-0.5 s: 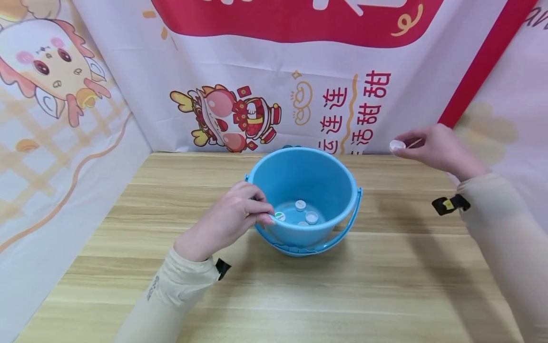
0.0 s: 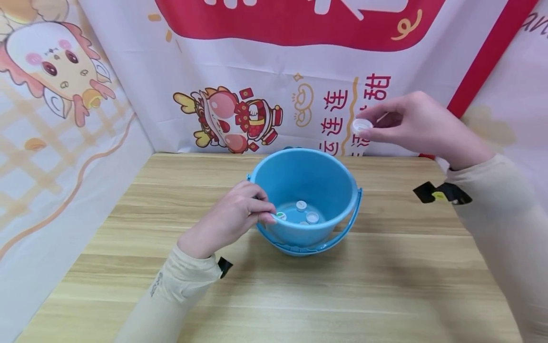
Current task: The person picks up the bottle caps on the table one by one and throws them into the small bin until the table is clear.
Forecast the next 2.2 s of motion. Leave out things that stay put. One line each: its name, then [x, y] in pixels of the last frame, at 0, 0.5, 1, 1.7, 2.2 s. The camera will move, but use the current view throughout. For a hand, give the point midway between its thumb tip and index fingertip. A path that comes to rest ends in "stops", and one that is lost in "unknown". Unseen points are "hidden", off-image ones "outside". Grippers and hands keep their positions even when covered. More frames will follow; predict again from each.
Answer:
white bottle cap: [362, 127] [328, 126] [321, 131] hidden hidden
right hand: [354, 130] [323, 126] [314, 130] [318, 132] [324, 134]

